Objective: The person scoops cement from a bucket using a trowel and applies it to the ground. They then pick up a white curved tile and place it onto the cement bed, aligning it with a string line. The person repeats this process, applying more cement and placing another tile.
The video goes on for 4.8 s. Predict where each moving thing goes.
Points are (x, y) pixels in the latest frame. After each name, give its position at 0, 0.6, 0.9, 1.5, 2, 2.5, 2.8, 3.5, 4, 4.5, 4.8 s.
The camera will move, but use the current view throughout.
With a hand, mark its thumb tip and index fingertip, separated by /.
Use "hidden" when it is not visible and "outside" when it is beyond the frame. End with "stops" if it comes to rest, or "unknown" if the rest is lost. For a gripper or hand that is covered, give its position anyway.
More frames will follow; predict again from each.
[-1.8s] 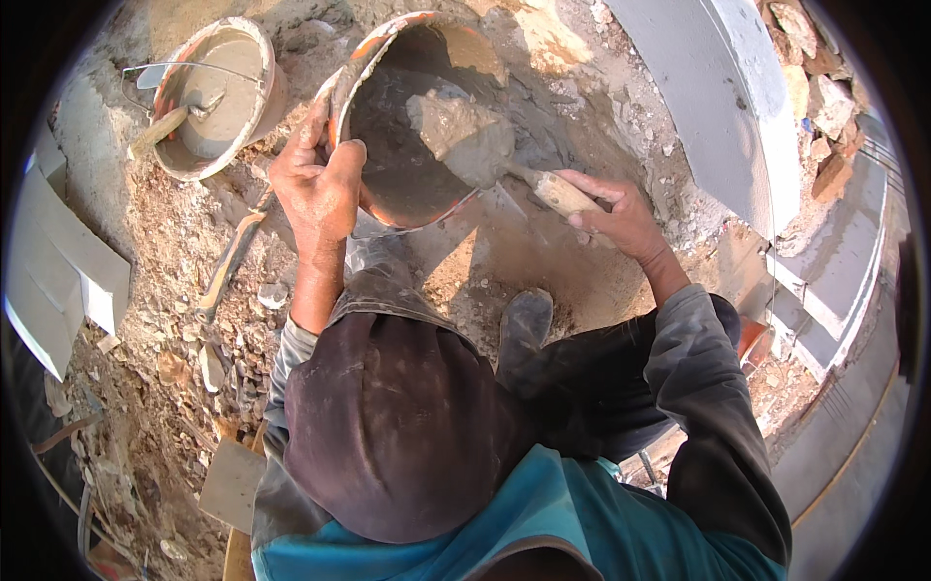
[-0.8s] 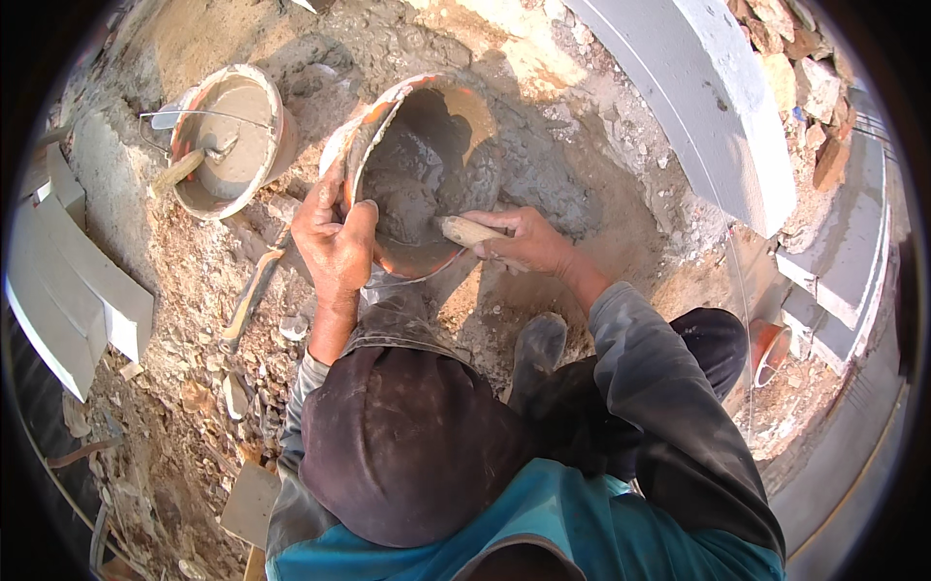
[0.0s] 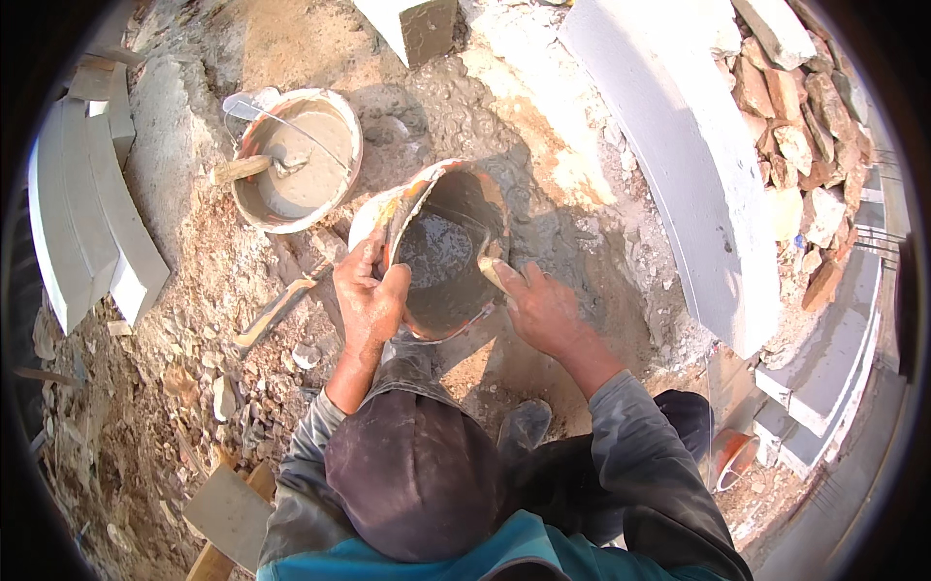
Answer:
orange bucket of dark mortar: (433, 250) (425, 247) (403, 253) (227, 276) (159, 283) (150, 267) stops
pointed trowel with pale wooden handle: (486, 253) (467, 295) (519, 169) (276, 264) (154, 237) stops
long white block: (691, 163) (691, 163) (691, 163) (691, 163) (691, 163) (691, 163) (691, 163) (694, 163) (591, 185) (540, 155) (532, 157)
thin white string line: hidden hidden hidden hidden hidden (811, 363) (567, 85) stops
left hand: (397, 267)/(398, 227) (365, 272)/(357, 229) (336, 285)/(326, 238) (163, 373)/(148, 334) (161, 338)/(165, 335) (213, 242)/(191, 222) (536, 150)/(596, 100) (655, 130)/(733, 146) (544, 146)/(653, 163) (493, 132)/(579, 138) (480, 138)/(564, 141)
right hand: (516, 310)/(506, 274) (515, 336)/(506, 296) (537, 218)/(541, 180) (316, 337)/(282, 253) (763, 243)/(799, 205) (730, 485)/(745, 440) (657, 337)/(708, 289) (715, 298)/(763, 241) (641, 344)/(691, 271) (575, 292)/(616, 226) (559, 285)/(599, 222)

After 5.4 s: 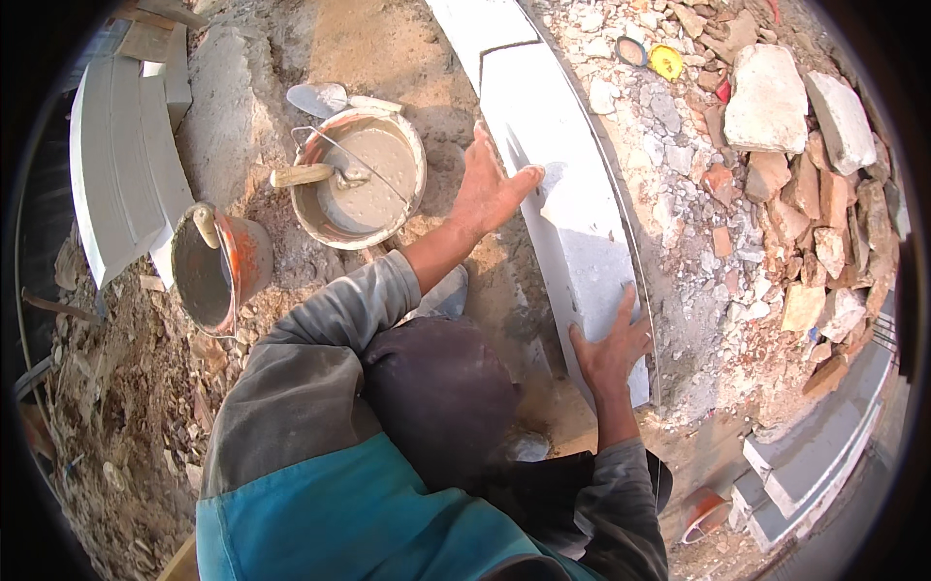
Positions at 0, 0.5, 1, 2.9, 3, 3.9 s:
long white block: (573, 215) (570, 213) (566, 214) (577, 225) (576, 228) (735, 274)
left hand: (547, 181)/(499, 130) (562, 196)/(519, 188) (548, 198)/(510, 186) (510, 163)/(603, 153) (512, 163)/(603, 155) (733, 226)/(782, 220)
right hand: (577, 331)/(632, 286) (575, 331)/(624, 287) (560, 335)/(609, 291) (569, 362)/(622, 305) (572, 364)/(623, 308) (736, 393)/(774, 351)

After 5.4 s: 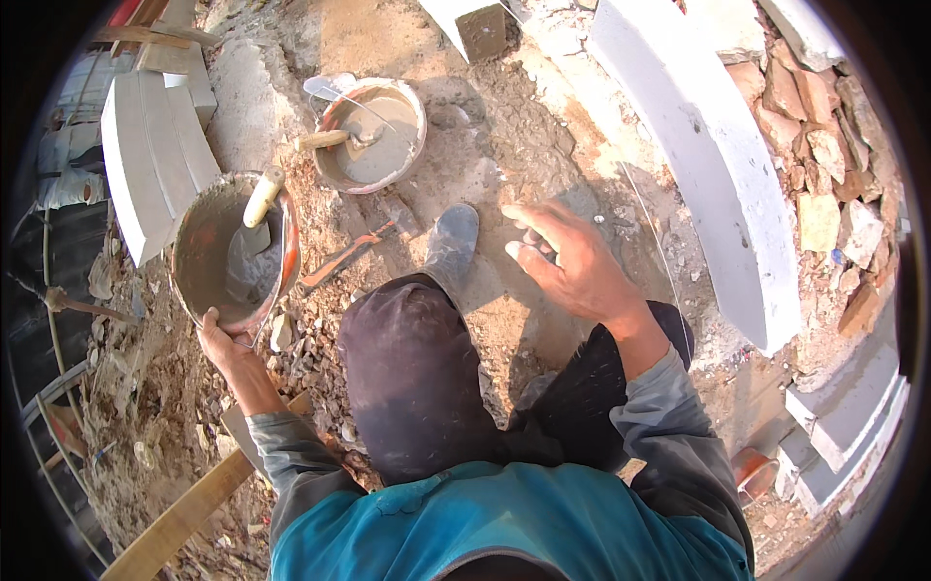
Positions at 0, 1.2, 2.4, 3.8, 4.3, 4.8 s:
orange bucket of dark mortar: (237, 254) (501, 200) (472, 189) (487, 190) (480, 193) (462, 197)
pointed trowel with pale wooden handle: (256, 221) (498, 211) (539, 225) (531, 230) (538, 244) (568, 145)
left hand: (213, 305)/(211, 302) (456, 187)/(450, 188) (419, 183)/(426, 196) (476, 208)/(460, 204) (440, 191)/(437, 207) (432, 193)/(429, 209)
right hand: (522, 256)/(515, 214) (544, 260)/(527, 225) (554, 257)/(553, 224) (546, 261)/(534, 226) (560, 279)/(557, 243) (577, 183)/(579, 148)

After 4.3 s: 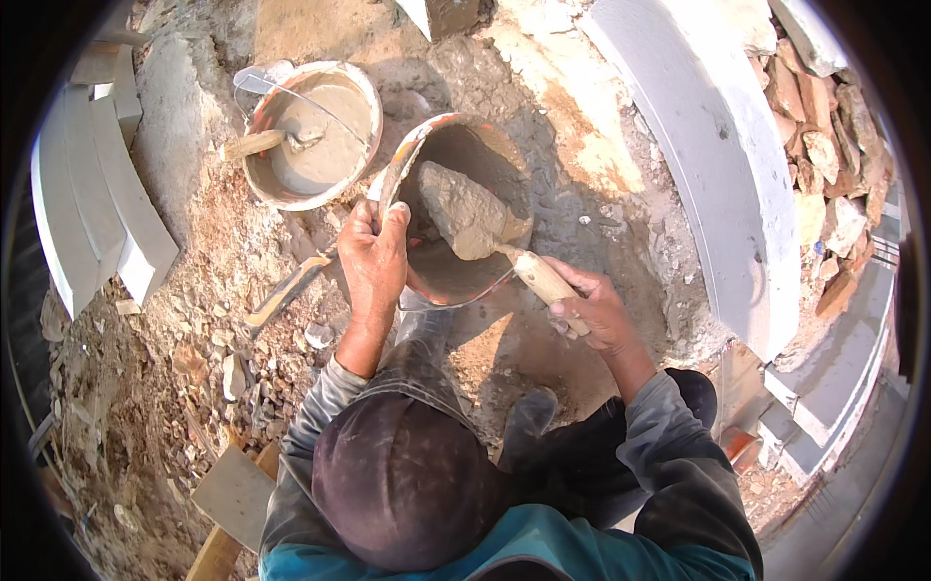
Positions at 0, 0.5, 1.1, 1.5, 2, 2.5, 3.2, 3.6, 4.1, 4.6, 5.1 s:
orange bucket of dark mortar: (454, 209) (430, 214) (458, 215) (480, 228) (437, 224) (443, 219) (521, 227) (468, 204) (500, 213) (496, 181) (497, 235)
pointed trowel with pale wooden handle: (508, 250) (536, 137) (497, 225) (476, 262) (564, 240) (528, 235) (492, 262) (617, 298) (512, 204) (542, 183) (474, 276)
left hand: (399, 205)/(396, 226) (388, 208)/(386, 229) (443, 222)/(422, 228) (425, 239)/(409, 249) (392, 228)/(387, 247) (409, 218)/(392, 238) (470, 238)/(449, 242) (426, 209)/(413, 227) (429, 213)/(416, 226) (455, 199)/(430, 207) (456, 243)/(441, 248)
right hand: (552, 305)/(542, 257) (559, 184)/(561, 142) (532, 273)/(511, 230) (519, 304)/(502, 265) (585, 304)/(584, 261) (564, 305)/(553, 258) (530, 315)/(517, 268) (629, 354)/(634, 309) (540, 282)/(523, 239) (555, 274)/(542, 227) (517, 327)/(504, 283)

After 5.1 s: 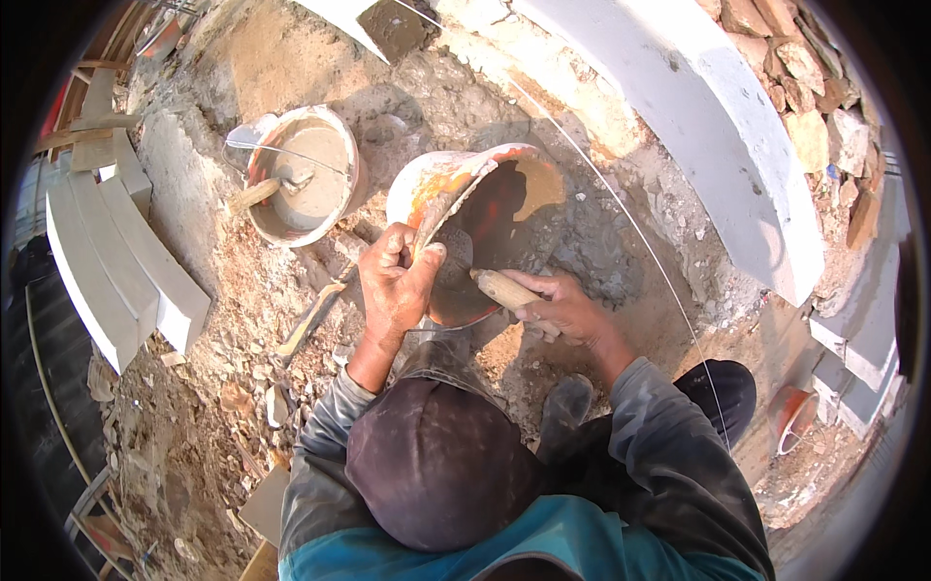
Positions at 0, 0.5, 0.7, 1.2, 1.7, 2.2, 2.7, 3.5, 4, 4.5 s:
orange bucket of dark mortar: (474, 229) (405, 252) (382, 257) (210, 320) (230, 343) (236, 326) (236, 314) (237, 314) stops
pointed trowel with pale wooden handle: (474, 275) (500, 109) (461, 71) (419, 158) (419, 116) (432, 153) (448, 168) (479, 150) (513, 184) (533, 221)
left hand: (437, 245)/(424, 253) (339, 279)/(341, 293) (305, 305)/(305, 311) (180, 411)/(185, 388) (202, 406)/(210, 396) (198, 385)/(205, 376) (200, 370)/(207, 367) (200, 371)/(208, 368) (199, 364)/(211, 365) (197, 355)/(209, 355)
right hand: (523, 316)/(507, 276) (530, 159)/(529, 123) (473, 104)/(478, 73) (436, 174)/(446, 160) (433, 125)/(445, 119) (459, 167)/(468, 152) (474, 189)/(478, 170) (495, 177)/(501, 163) (534, 214)/(539, 198) (555, 239)/(560, 224)

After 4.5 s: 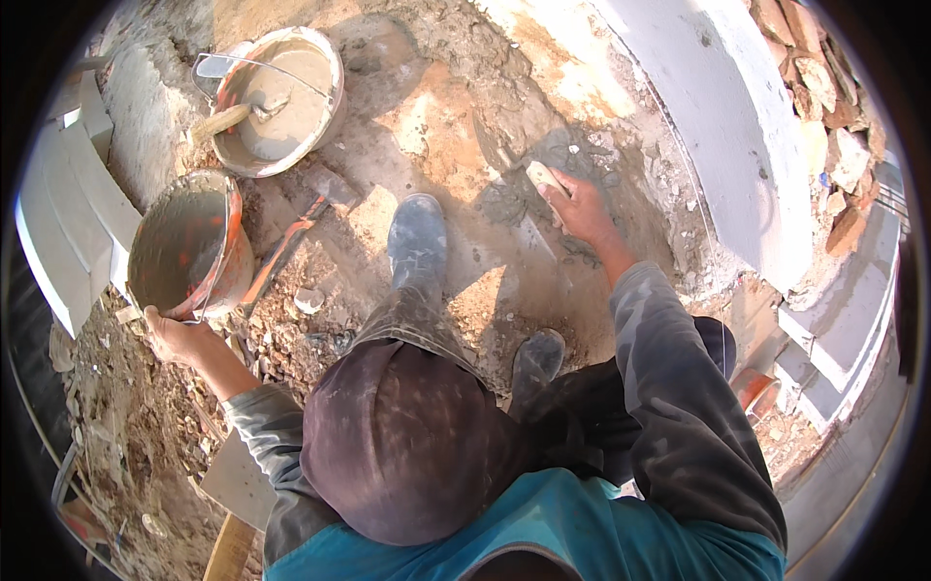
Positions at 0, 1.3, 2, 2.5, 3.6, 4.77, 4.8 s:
orange bucket of dark mortar: (191, 248) (193, 244) (195, 248) (195, 247) (173, 276) (133, 323) (133, 323)
pointed trowel with pale wooden handle: (524, 166) (532, 217) (597, 249) (610, 266) (145, 282) stops
left hand: (147, 307)/(160, 306) (146, 298)/(158, 303) (144, 304)/(157, 308) (141, 302)/(152, 305) (145, 347)/(152, 342) (213, 147)/(189, 131) (213, 146)/(191, 133)
right hand: (542, 187)/(547, 174) (554, 240)/(554, 222) (602, 274)/(603, 273) (614, 291)/(617, 291) (333, 309)/(299, 190) (590, 335)/(588, 272) (568, 313)/(564, 249)

